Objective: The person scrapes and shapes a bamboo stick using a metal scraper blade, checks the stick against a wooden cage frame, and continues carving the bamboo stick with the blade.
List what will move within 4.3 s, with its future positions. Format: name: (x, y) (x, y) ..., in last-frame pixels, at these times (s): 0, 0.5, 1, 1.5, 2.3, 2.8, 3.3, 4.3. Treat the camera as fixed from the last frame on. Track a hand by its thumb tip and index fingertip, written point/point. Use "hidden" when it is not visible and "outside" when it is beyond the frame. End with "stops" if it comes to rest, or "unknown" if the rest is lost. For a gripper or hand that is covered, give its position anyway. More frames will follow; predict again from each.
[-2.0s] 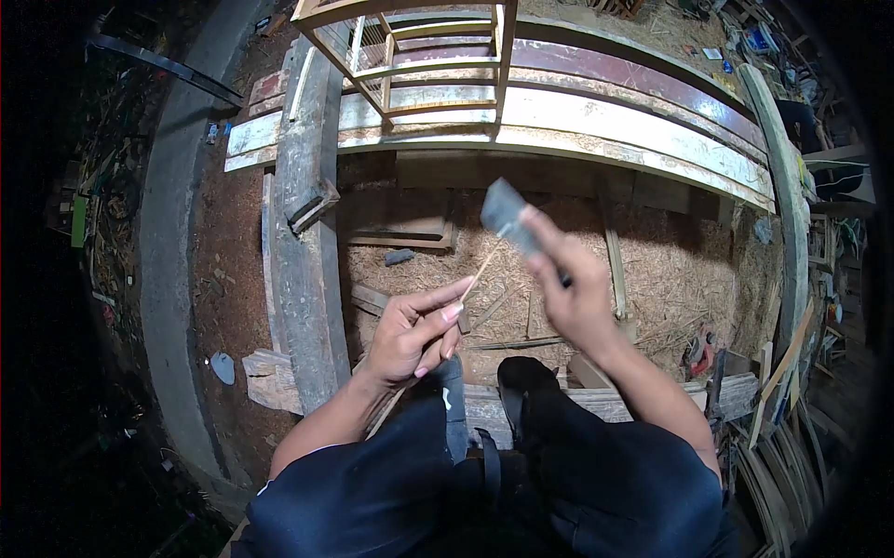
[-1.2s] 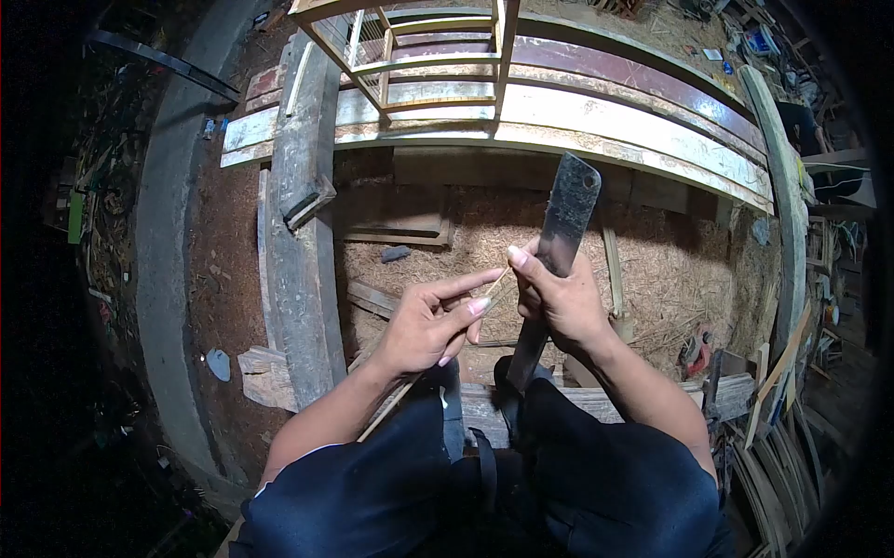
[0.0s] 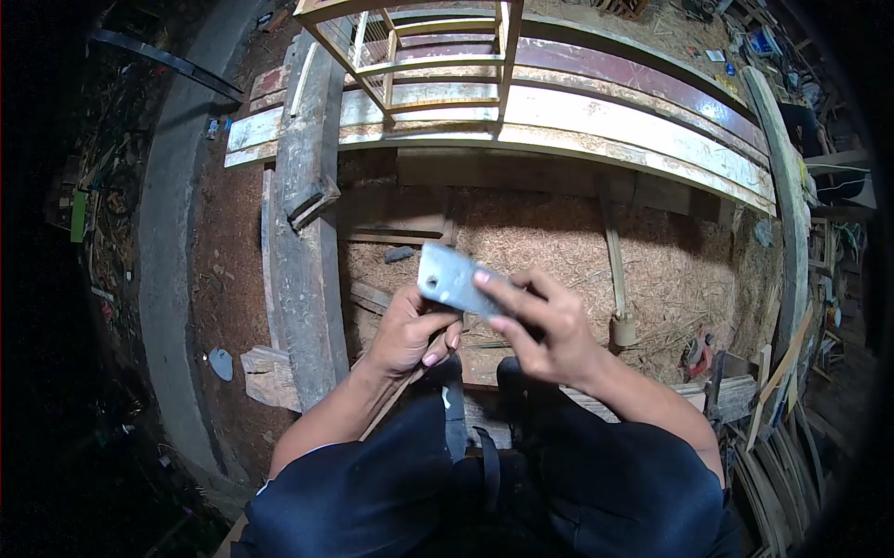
metal cleaver-shaped scraper blade: (469, 286) (467, 294) (474, 284) (488, 268) (468, 292) (484, 268) (484, 272) (468, 294)
left hand: (458, 316)/(472, 276) (459, 314)/(475, 297) (460, 308)/(472, 302) (461, 312)/(473, 308) (455, 312)/(470, 304) (457, 308)/(473, 302) (461, 308)/(478, 309) (457, 309)/(470, 315)
right hand: (497, 322)/(481, 279) (497, 329)/(481, 286) (503, 320)/(490, 276) (510, 306)/(504, 258) (497, 326)/(484, 282) (504, 312)/(496, 264) (508, 310)/(502, 262) (499, 327)/(483, 284)

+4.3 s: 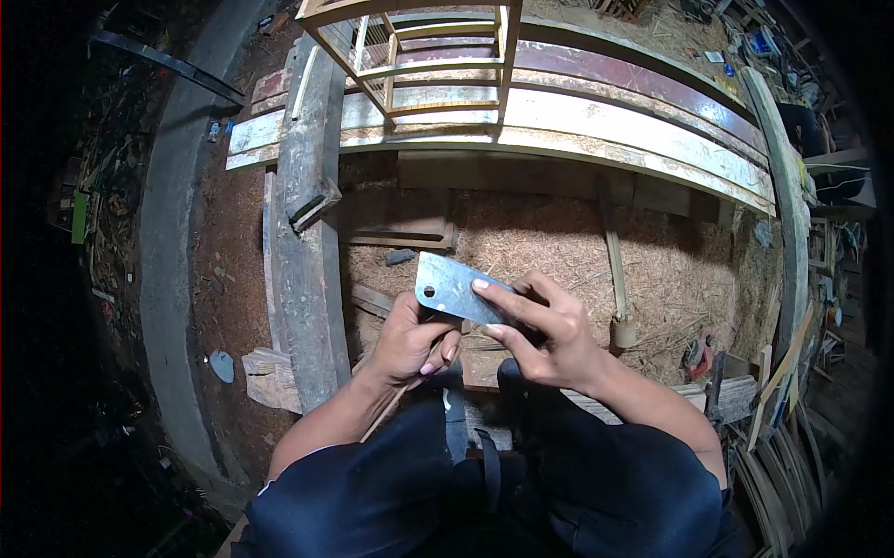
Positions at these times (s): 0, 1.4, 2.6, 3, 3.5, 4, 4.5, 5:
metal cleaver-shaped scraper blade: (468, 294) (464, 305) (556, 257) (569, 248) (592, 259) (565, 262) (482, 267) (455, 306)
thin bamboo stick: (433, 347) (434, 353) (479, 314) (484, 306) (444, 327) (451, 325) (445, 339) (424, 357)
left hand: (457, 310)/(470, 315) (453, 315)/(470, 312) (482, 321)/(491, 308) (483, 313)/(492, 293) (470, 290)/(485, 263) (472, 297)/(486, 267) (469, 306)/(476, 292) (455, 305)/(467, 290)
right hand: (498, 327)/(482, 284) (498, 338)/(479, 295) (512, 277)/(507, 281) (531, 259)/(528, 278) (591, 253)/(559, 275) (593, 277)/(547, 320) (517, 310)/(501, 264) (499, 338)/(475, 300)

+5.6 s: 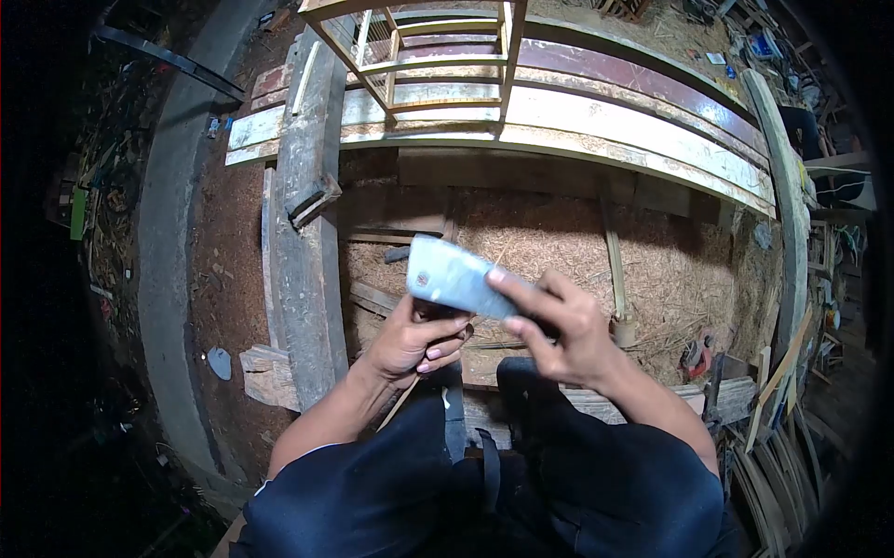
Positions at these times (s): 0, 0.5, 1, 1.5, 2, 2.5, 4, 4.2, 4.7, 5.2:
metal cleaver-shaped scraper blade: (475, 285) (480, 276) (487, 267) (497, 260) (494, 266) (501, 262) (495, 268) (502, 259) (488, 277) (485, 282)
thin bamboo stick: (432, 360) (435, 355) (446, 336) (454, 328) (454, 329) (457, 325) (455, 327) (457, 321) (447, 343) (443, 346)
left hand: (461, 315)/(473, 305) (465, 317)/(480, 287) (467, 315)/(476, 301) (464, 307)/(473, 307) (464, 316)/(469, 309) (462, 313)/(482, 292) (469, 323)/(475, 309) (469, 319)/(469, 329) (465, 312)/(468, 319) (464, 310)/(463, 324)
right hand: (511, 325)/(497, 278) (516, 317)/(504, 267) (517, 314)/(505, 263) (523, 308)/(514, 259) (522, 310)/(516, 258) (526, 308)/(521, 256) (528, 304)/(525, 250) (526, 305)/(521, 253) (520, 319)/(508, 270) (523, 317)/(512, 268)

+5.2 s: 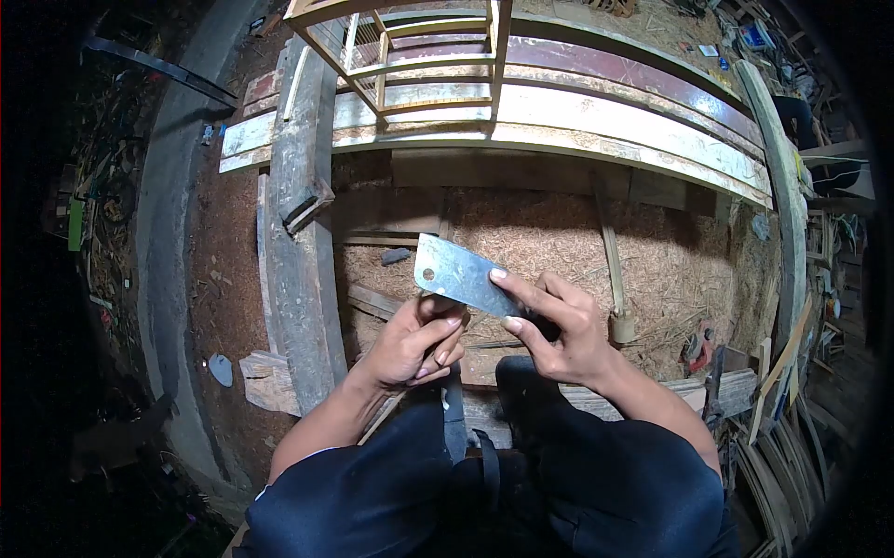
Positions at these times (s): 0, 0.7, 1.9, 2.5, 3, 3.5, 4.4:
metal cleaver-shaped scraper blade: (478, 283) (532, 229) (474, 296) (491, 265) (491, 265) (492, 267) (558, 220)
thin bamboo stick: (437, 349) (457, 323) (431, 365) (454, 335) stops
left hand: (457, 312)/(456, 326) (465, 312)/(487, 276) (467, 318)/(477, 323) (470, 320)/(477, 332) (470, 323)/(473, 338) (468, 319)/(482, 329) (463, 316)/(486, 283)
right hand: (517, 318)/(504, 268) (546, 288)/(537, 242) (510, 333)/(499, 286) (513, 316)/(509, 265) (513, 313)/(511, 262) (517, 311)/(515, 263) (564, 266)/(555, 243)

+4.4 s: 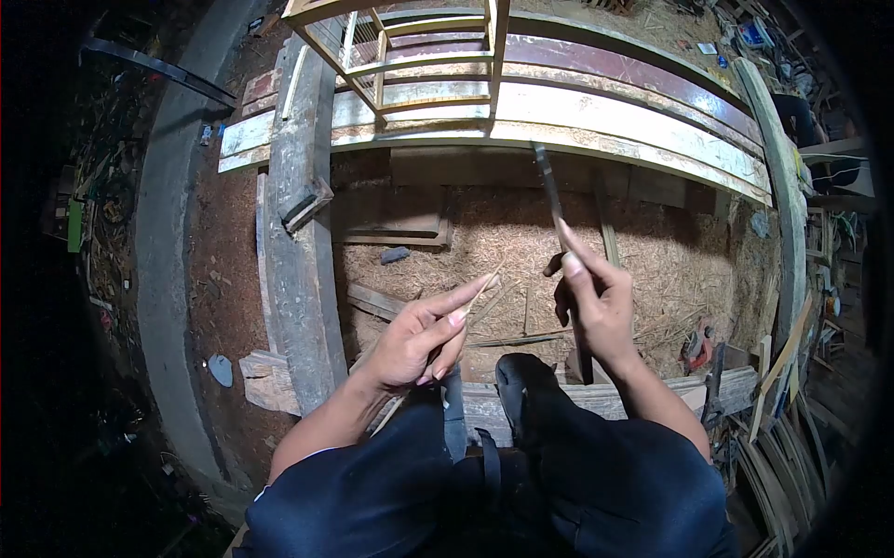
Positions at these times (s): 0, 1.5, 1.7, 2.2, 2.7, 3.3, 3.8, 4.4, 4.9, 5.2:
metal cleaver-shaped scraper blade: (557, 216) (474, 316) (478, 320) (482, 323) (480, 322) (499, 292) (487, 305) (484, 314) (485, 318) (478, 324)
thin bamboo stick: (455, 325) (447, 347) (449, 352) (453, 354) (451, 354) (453, 341) (454, 350) (449, 361) stops
left hand: (462, 313)/(485, 280) (461, 330)/(469, 323) (469, 322)/(476, 316) (468, 330)/(474, 327) (473, 327)/(471, 332) (471, 328)/(472, 326) (474, 333)/(478, 333) (475, 331)/(481, 328) (474, 330)/(478, 334) (473, 326)/(476, 335)
right hand: (563, 262)/(554, 239) (494, 328)/(489, 339) (497, 337)/(493, 349) (501, 340)/(498, 352) (499, 334)/(497, 347) (506, 319)/(504, 337) (503, 321)/(500, 339) (500, 332)/(497, 348) (504, 327)/(500, 345) (498, 337)/(495, 354)

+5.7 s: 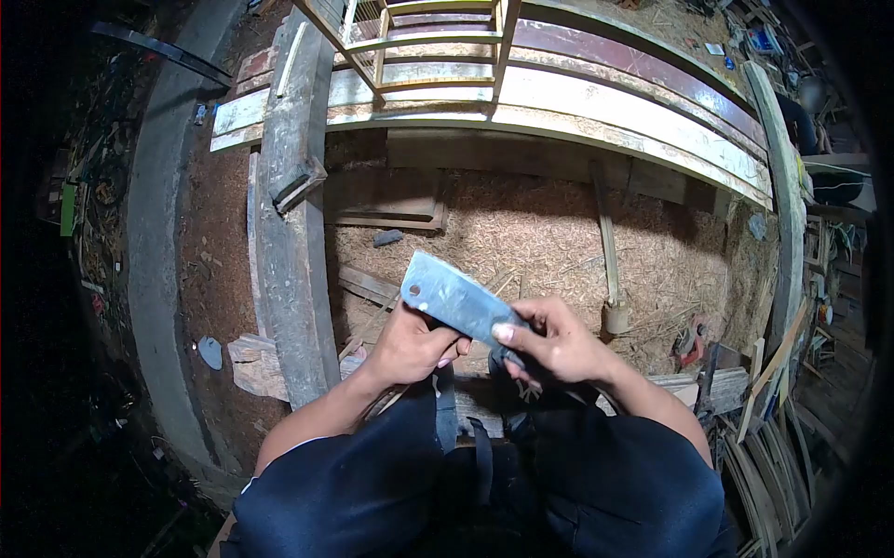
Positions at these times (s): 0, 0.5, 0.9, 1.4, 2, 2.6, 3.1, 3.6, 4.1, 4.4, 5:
metal cleaver-shaped scraper blade: (478, 312) (478, 315) (475, 321) (476, 320) (495, 293) (477, 317) (476, 320) (476, 319) (479, 313) (488, 298) (477, 314)

